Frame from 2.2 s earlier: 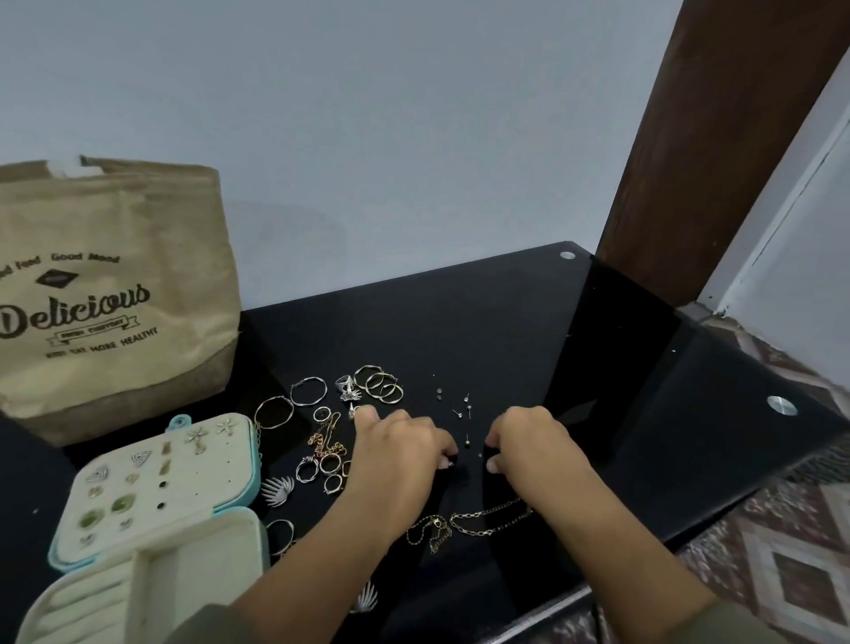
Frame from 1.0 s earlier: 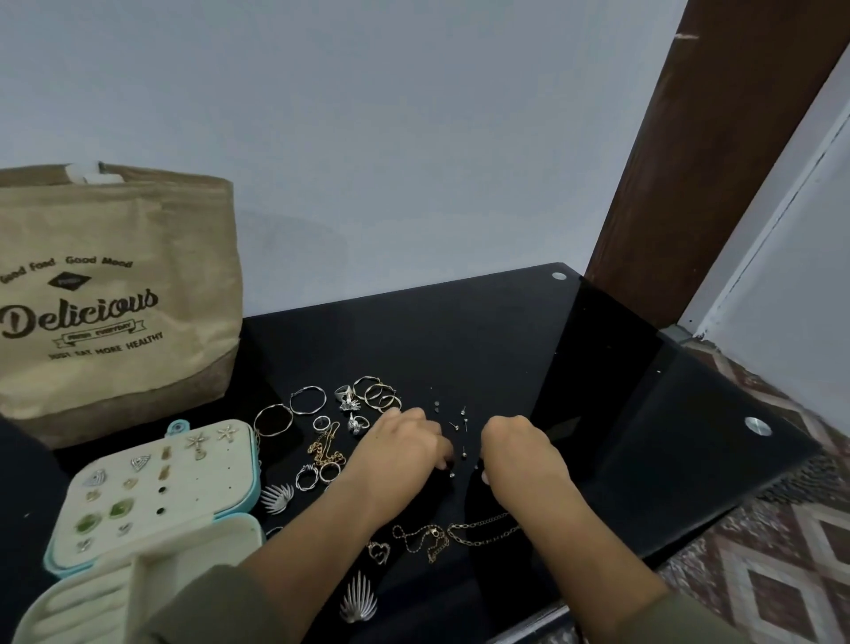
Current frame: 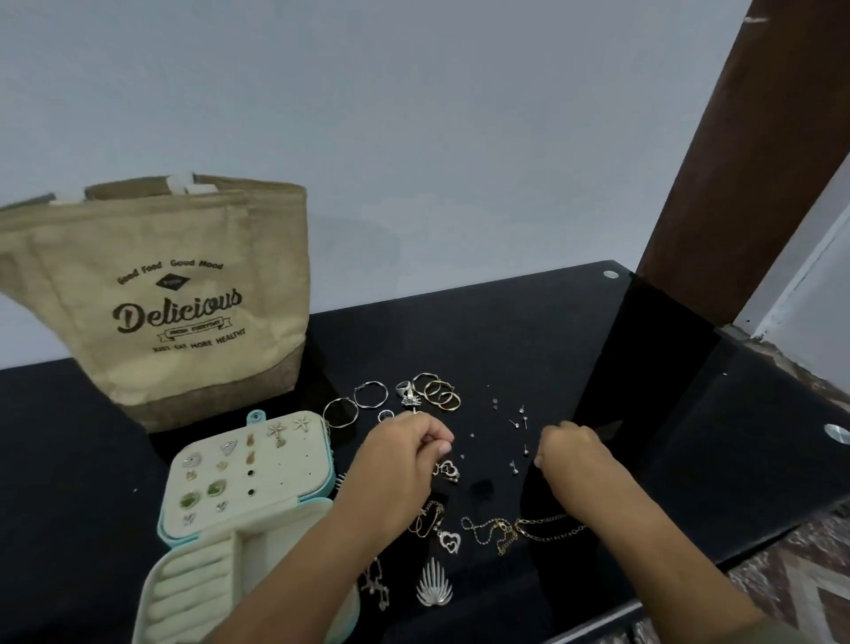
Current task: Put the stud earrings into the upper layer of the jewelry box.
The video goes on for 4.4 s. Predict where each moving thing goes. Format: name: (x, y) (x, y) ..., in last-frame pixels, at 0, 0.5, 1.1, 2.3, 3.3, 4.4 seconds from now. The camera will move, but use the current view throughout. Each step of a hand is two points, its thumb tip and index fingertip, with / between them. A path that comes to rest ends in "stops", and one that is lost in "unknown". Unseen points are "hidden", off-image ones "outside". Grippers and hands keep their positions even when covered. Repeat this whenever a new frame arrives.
cream earring panel of the jewelry box: (247, 471) (247, 471) (219, 474) (240, 464) (196, 531) (210, 550)
small gold stud earring: (450, 444) (273, 444) (232, 446) (268, 441) hidden hidden
left hand: (445, 437)/(456, 439) (270, 435)/(281, 435) (227, 439)/(237, 443) (250, 428)/(230, 385) (255, 503)/(186, 531) (232, 529)/(194, 559)
right hand: (547, 461)/(542, 462) (338, 432)/(335, 432) (264, 406)/(260, 422) (291, 383)/(286, 396) (276, 446)/(276, 464) (253, 510)/(258, 522)

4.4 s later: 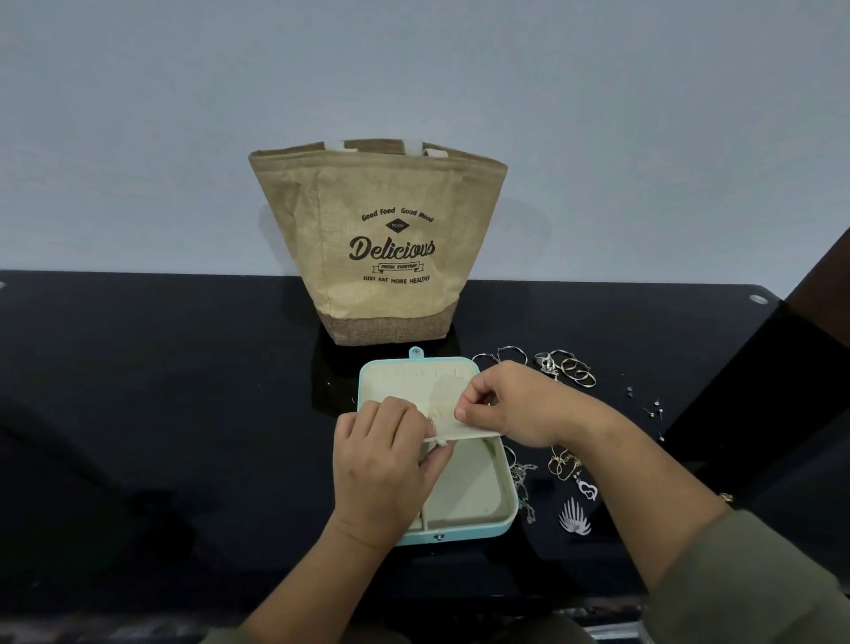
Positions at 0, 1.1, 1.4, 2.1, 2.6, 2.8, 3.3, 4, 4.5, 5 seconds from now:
left hand: (435, 423)/(415, 433) (436, 421)/(416, 433) (438, 422)/(416, 434) (436, 423)/(418, 432) (431, 422)/(427, 433) (432, 420)/(429, 431) (444, 420)/(429, 424) (443, 418)/(438, 423) (439, 420)/(439, 427) (440, 424)/(440, 430)
right hand: (453, 412)/(457, 422) (456, 408)/(455, 421) (457, 408)/(456, 421) (455, 416)/(455, 427) (454, 421)/(458, 430) (458, 421)/(455, 428) (489, 444)/(471, 427) (475, 439)/(459, 418) (473, 436)/(457, 415) (476, 449)/(459, 431)

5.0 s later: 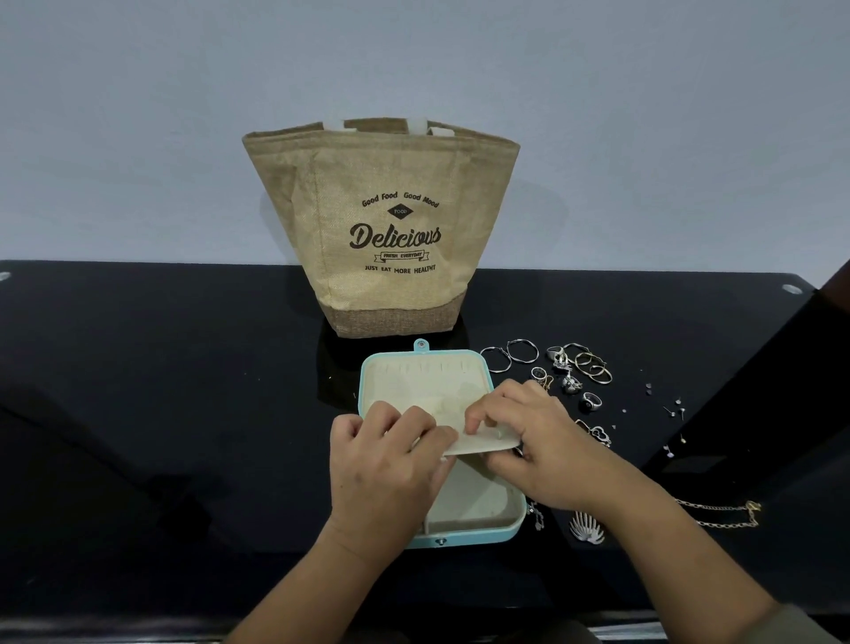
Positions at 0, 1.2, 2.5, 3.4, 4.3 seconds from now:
cream earring panel of the jewelry box: (436, 440) (432, 402) (427, 384) stops
small gold stud earring: (668, 451) (668, 451) (668, 451) (688, 434) (623, 378)
left hand: (443, 425)/(443, 431) (453, 410)/(443, 387) (672, 429)/(677, 388) (692, 416)/(677, 416) (621, 365)/(618, 376)
right hand: (480, 453)/(462, 433) (468, 407)/(467, 395) (689, 450)/(681, 429) (709, 432)/(694, 421) (618, 396)/(616, 395)

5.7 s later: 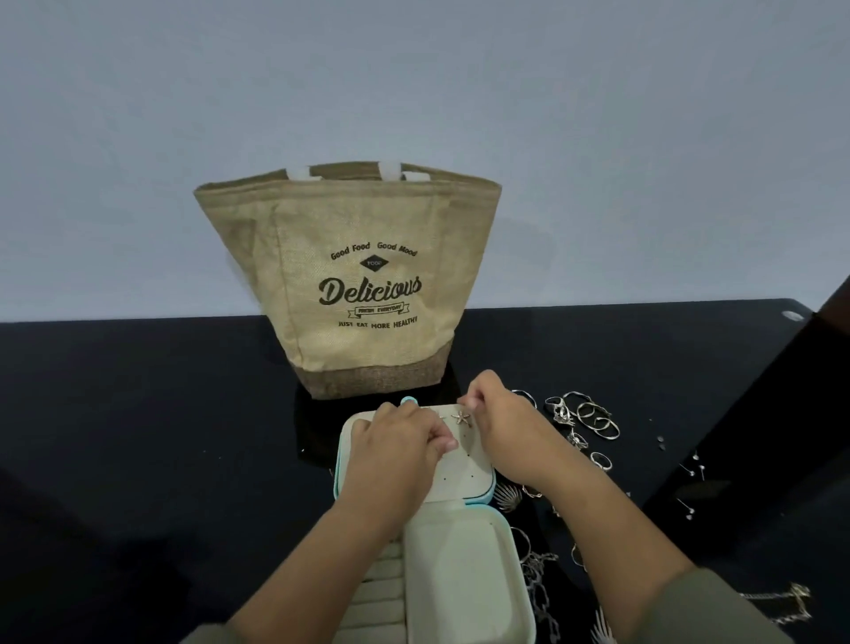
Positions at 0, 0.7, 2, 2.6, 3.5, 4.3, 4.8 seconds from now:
cream earring panel of the jewelry box: (414, 454) (416, 450) (418, 447) (419, 497) (419, 540) (421, 548) (421, 549)
small gold stud earring: (453, 442) (465, 436) (472, 434) hidden hidden hidden hidden
left hand: (455, 425)/(450, 429) (456, 435)/(438, 440) (478, 428)/(433, 362) (486, 481)/(439, 474) (479, 512)/(446, 536) (451, 515)/(439, 559) (457, 512)/(437, 557)
right hand: (473, 401)/(471, 410) (483, 383)/(484, 399) (494, 385)/(491, 402) (515, 429)/(502, 443) (493, 493)/(491, 513) (494, 503)/(497, 526) (488, 517)/(489, 528)

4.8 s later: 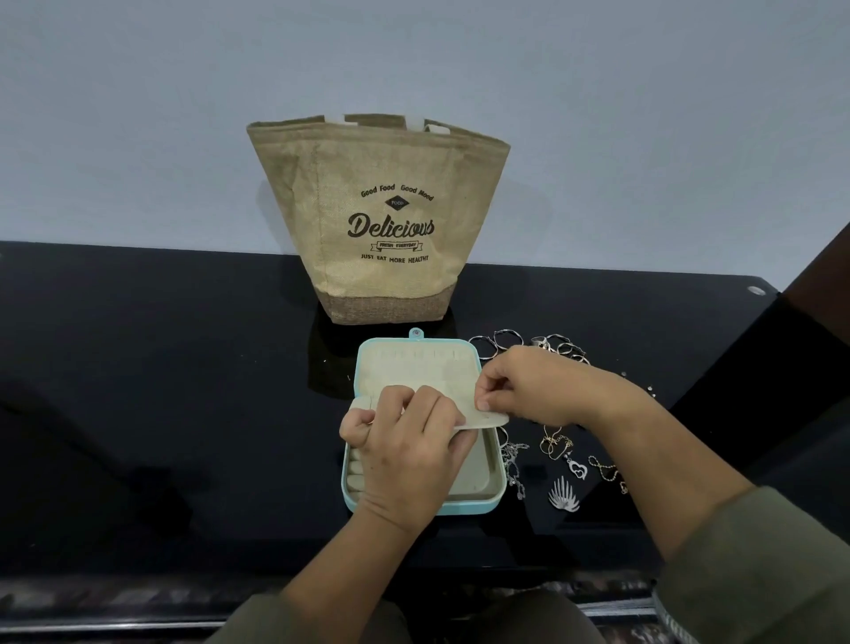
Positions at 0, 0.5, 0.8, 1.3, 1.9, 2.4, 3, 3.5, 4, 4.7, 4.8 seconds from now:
cream earring panel of the jewelry box: (426, 412) (428, 408) (428, 407) (428, 406) (428, 396) (419, 359) (415, 364) stops
left hand: (454, 397)/(437, 423) (460, 391)/(440, 416) (460, 391)/(442, 414) (462, 389)/(441, 415) (439, 391)/(393, 369) (382, 335)/(373, 299) (419, 346)/(395, 304) (595, 382)/(597, 356) (567, 390)/(588, 380) (644, 414)/(662, 421) (640, 421)/(654, 427)
right hand: (477, 403)/(478, 409) (503, 424)/(488, 405) (497, 419)/(484, 402) (492, 416)/(483, 407) (493, 396)/(490, 394) (479, 341)/(473, 341) (477, 357)/(471, 347) (589, 381)/(583, 378) (655, 424)/(647, 409) (655, 434)/(657, 417) (655, 433)/(656, 417)

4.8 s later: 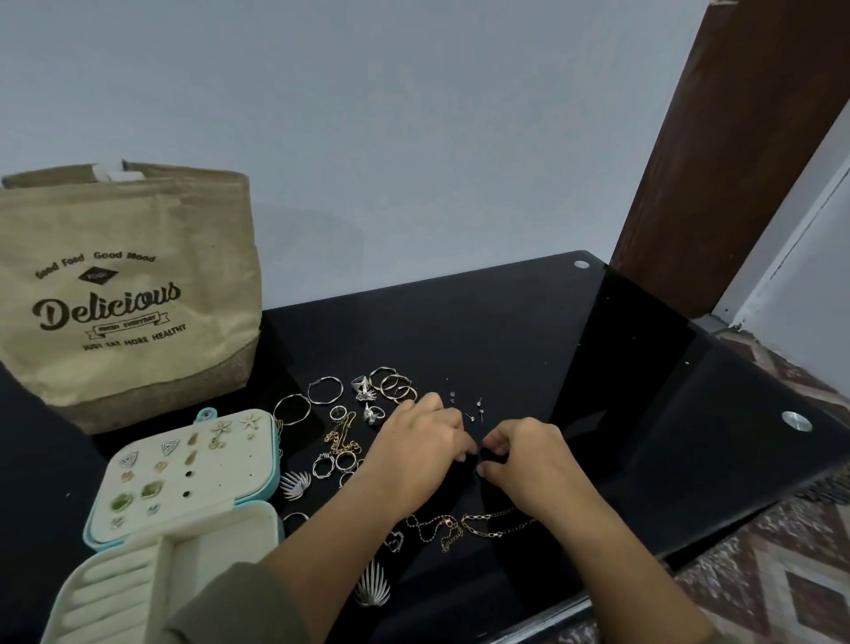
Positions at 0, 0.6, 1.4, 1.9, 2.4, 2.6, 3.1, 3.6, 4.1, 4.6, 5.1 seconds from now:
cream earring panel of the jewelry box: (183, 474) (183, 474) (183, 474) (187, 471) (191, 468) (192, 468) (194, 466) (185, 463) (163, 517) (177, 532) (179, 528)
small silver stud earring: (465, 452) (466, 450) (327, 437) (182, 454) (206, 453) (211, 454) (211, 463) (211, 462) hidden hidden hidden
left hand: (464, 450)/(481, 452) (469, 438)/(473, 435) (323, 436)/(330, 442) (189, 442)/(188, 455) (206, 440)/(214, 447) (211, 440)/(217, 447) (191, 447)/(156, 392) (219, 448)/(175, 391) (185, 503)/(94, 539) (161, 516)/(96, 565) (162, 513)/(97, 564)
right hand: (480, 460)/(482, 439) (471, 461)/(468, 445) (342, 433)/(347, 434) (223, 409)/(225, 419) (236, 405)/(226, 416) (236, 406)/(228, 417) (229, 398)/(227, 410) (216, 394)/(216, 405) (196, 436)/(192, 452) (189, 498)/(185, 511) (188, 502)/(186, 514)

